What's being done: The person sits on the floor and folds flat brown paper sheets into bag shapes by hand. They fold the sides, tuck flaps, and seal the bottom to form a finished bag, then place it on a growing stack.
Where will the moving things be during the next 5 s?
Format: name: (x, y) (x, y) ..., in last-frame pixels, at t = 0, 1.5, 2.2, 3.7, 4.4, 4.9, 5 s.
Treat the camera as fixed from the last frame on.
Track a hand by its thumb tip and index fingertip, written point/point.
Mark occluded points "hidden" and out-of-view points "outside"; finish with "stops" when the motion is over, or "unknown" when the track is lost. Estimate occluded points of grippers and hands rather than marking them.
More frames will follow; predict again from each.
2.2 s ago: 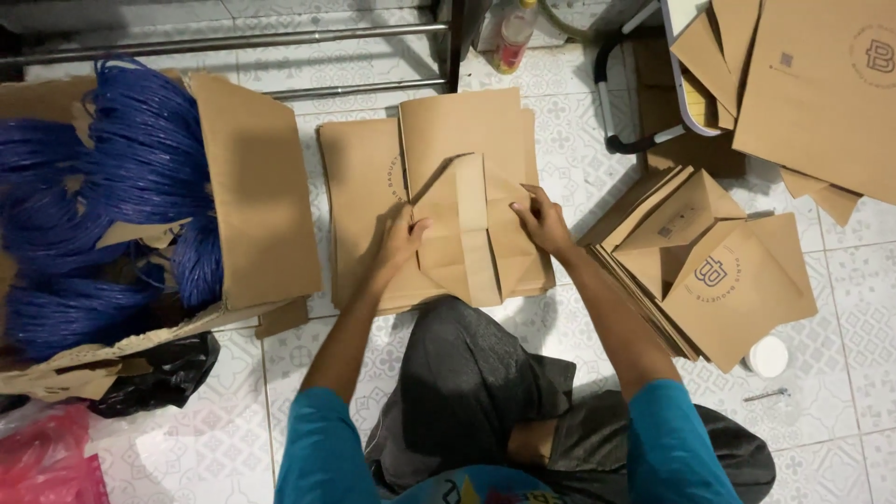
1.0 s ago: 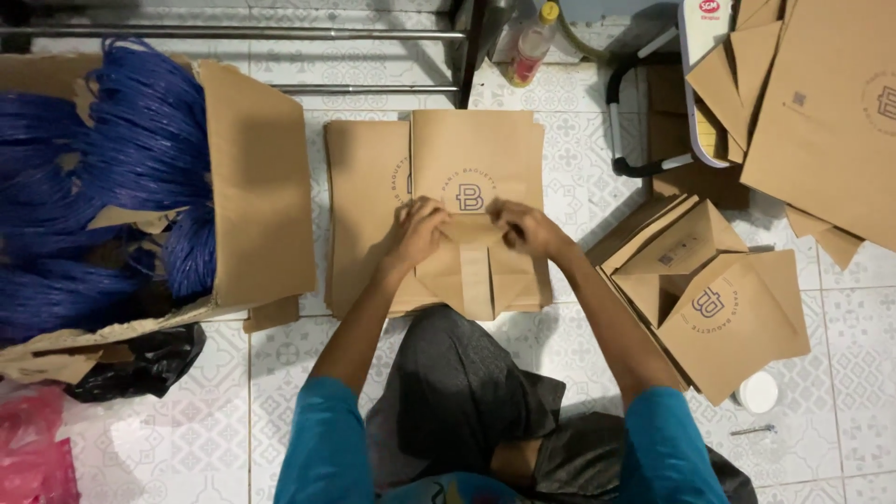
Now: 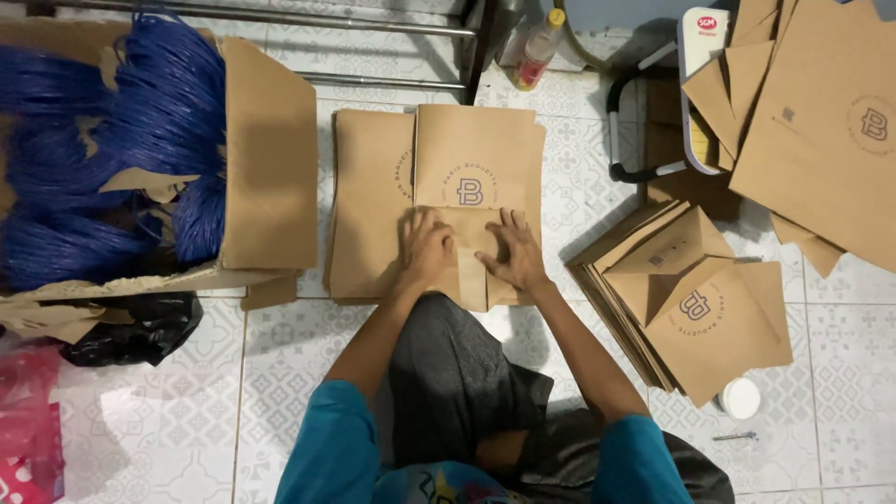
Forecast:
brown paper bag with logo: (473, 203) (475, 197) (714, 92) (874, 100) stops
brown paper bag with logo: (385, 200) (385, 200) (385, 200) (435, 201) (470, 208) (486, 161) (484, 155)
left hand: (451, 239)/(448, 241) (431, 266)/(441, 245) (489, 240)/(451, 200) (351, 220)/(334, 207) (363, 222)/(355, 196) (364, 204)/(342, 186) (367, 213)/(337, 192)
right hand: (476, 256)/(486, 226) (501, 269)/(532, 218) (696, 175)/(741, 181) (526, 230)/(537, 222) (568, 230)/(581, 218) (595, 223)/(616, 220) (576, 232)/(602, 223)

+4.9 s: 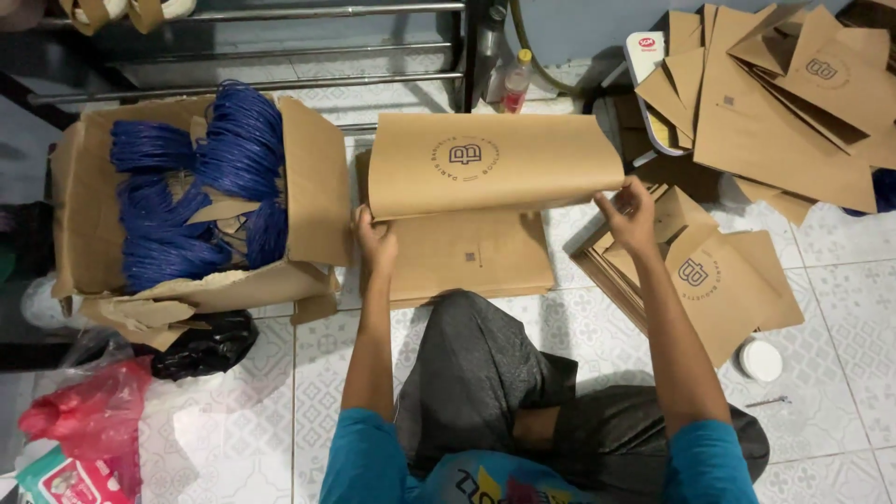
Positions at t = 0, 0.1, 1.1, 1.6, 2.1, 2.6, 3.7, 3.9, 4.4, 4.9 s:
brown paper bag with logo: (493, 165) (491, 159) (467, 211) (471, 214) (504, 296) (569, 361) (696, 387) (717, 387) (722, 376) (715, 378)
left hand: (396, 214)/(377, 201) (399, 220)/(373, 206) (407, 265)/(377, 243) (438, 274)/(441, 264) (438, 290)/(426, 287) (566, 389)/(575, 394) (690, 483)/(722, 480) (710, 498)/(740, 483) (718, 495)/(745, 473) (714, 492)/(741, 470)
right hand: (591, 193)/(608, 187) (577, 202)/(597, 190) (471, 281)/(464, 255) (481, 272)/(476, 257) (543, 305)/(538, 300) (677, 378)/(688, 370) (748, 497)/(755, 484) outside/(774, 500) (777, 500)/outside outside

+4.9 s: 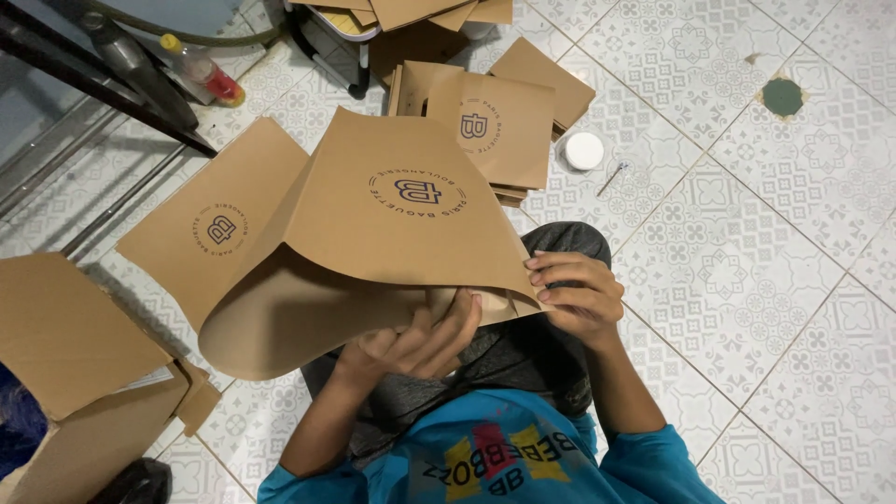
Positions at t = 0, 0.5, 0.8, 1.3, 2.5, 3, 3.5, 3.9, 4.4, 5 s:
brown paper bag with logo: (378, 249) (379, 244) (386, 250) (391, 233) (388, 231) (383, 236) stops
left hand: (450, 337)/(471, 298) (446, 337)/(474, 298) (453, 338)/(480, 304) (475, 315)/(497, 309) (475, 304)/(491, 321) (486, 312)/(486, 305) (483, 320)/(485, 326) (477, 319)/(481, 327) (481, 318)/(485, 330) (482, 321)/(489, 328)
right hand: (534, 300)/(538, 298) (534, 304)/(539, 303) (534, 313)/(542, 310) (524, 313)/(523, 314) (506, 311)/(504, 314) (508, 325)/(499, 330) (509, 333)/(491, 345) (486, 319)/(487, 333) (494, 327)/(489, 331) (488, 323)/(491, 329)

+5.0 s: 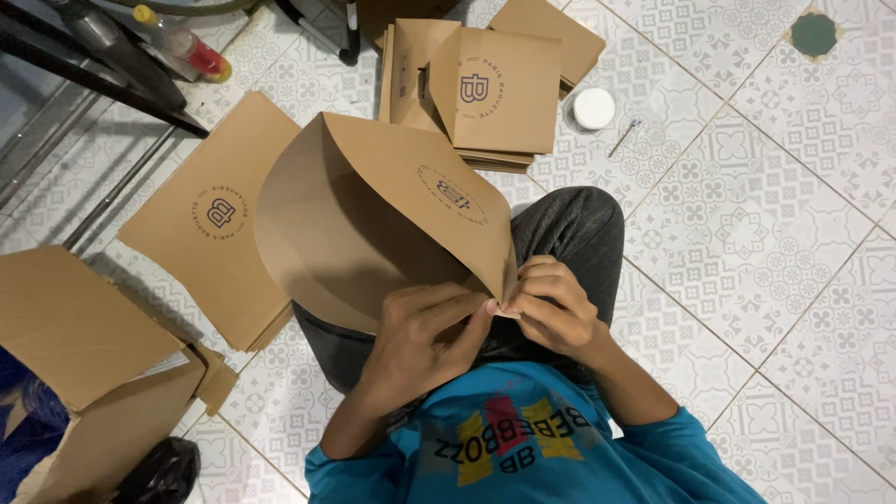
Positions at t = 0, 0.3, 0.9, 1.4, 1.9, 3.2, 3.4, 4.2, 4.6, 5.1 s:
brown paper bag with logo: (388, 217) (387, 218) (392, 223) (398, 226) (400, 227) stops
left hand: (494, 302)/(501, 309) (496, 302)/(504, 309) (494, 309)/(507, 321) (489, 312)/(504, 312) (496, 316)/(500, 317) (499, 317)/(504, 329) (500, 317)/(503, 323) stops
right hand: (500, 301)/(503, 306) (497, 306)/(500, 309) (515, 308)/(511, 308) (518, 307)/(510, 315) (531, 305)/(518, 312) (510, 321)/(518, 323) (515, 321)/(519, 322) stops

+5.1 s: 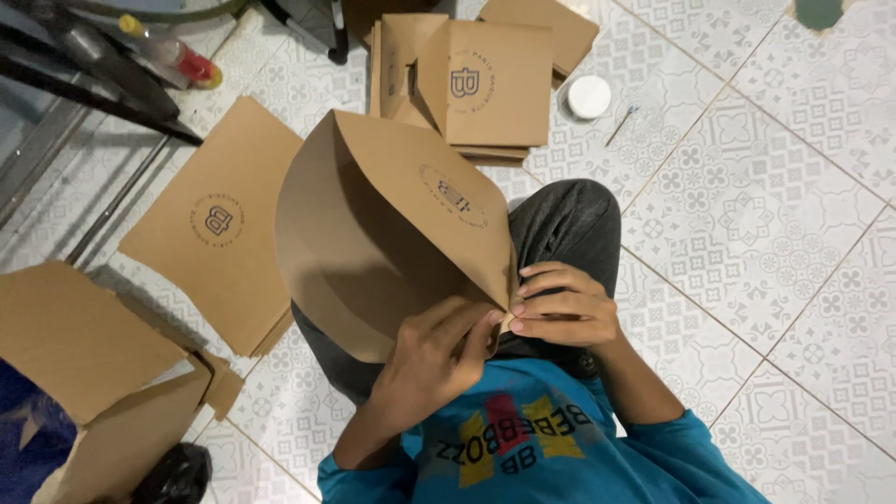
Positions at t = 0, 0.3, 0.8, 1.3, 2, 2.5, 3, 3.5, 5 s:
brown paper bag with logo: (393, 232) (397, 232) (424, 192) (451, 189) (471, 191) (478, 184) (464, 193) (457, 196) (455, 203)
left hand: (495, 317)/(497, 319) (486, 322)/(502, 313) (520, 271)/(505, 286) (546, 253)/(529, 275) (542, 269)/(524, 289) (562, 267)/(534, 285) (558, 251)/(534, 278) (554, 245)/(530, 286) (547, 251)/(521, 293)
right hand: (510, 322)/(513, 325) (520, 316)/(507, 311) (557, 272)/(530, 270) (566, 259)/(565, 252) (560, 271)/(559, 269) (567, 268)/(563, 261) (562, 266)/(550, 262) (560, 272)/(553, 268) (547, 272)/(551, 280)

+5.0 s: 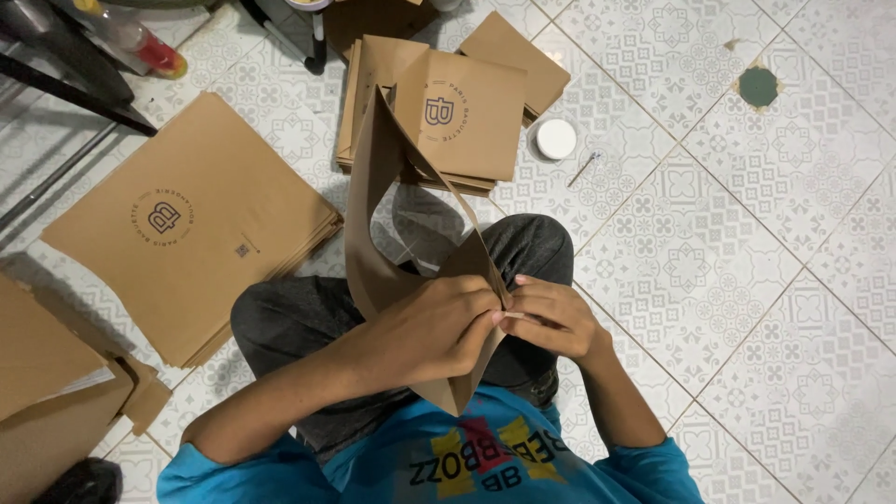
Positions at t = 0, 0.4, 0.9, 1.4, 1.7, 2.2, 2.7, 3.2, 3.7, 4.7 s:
brown paper bag with logo: (417, 245) (414, 245) (415, 248) (413, 249) (398, 248) (402, 252) (403, 253) (402, 255) (402, 256) (404, 247)
left hand: (501, 305)/(473, 342) (497, 303)/(473, 338) (498, 313)/(482, 334) (495, 321)/(485, 337) (491, 322)/(478, 337) (491, 321)/(470, 349) (492, 321)/(468, 352) (491, 320)/(468, 351) (488, 319)/(471, 348) (480, 328)/(486, 320)
right hand: (501, 318)/(504, 327) (518, 331)/(509, 329) (516, 328)/(509, 328) (503, 321)/(503, 319) (506, 328)/(498, 327) (504, 323)/(501, 323) (509, 325)/(497, 323) (499, 327)/(503, 326) (502, 326)/(503, 327) (482, 347)/(535, 301)

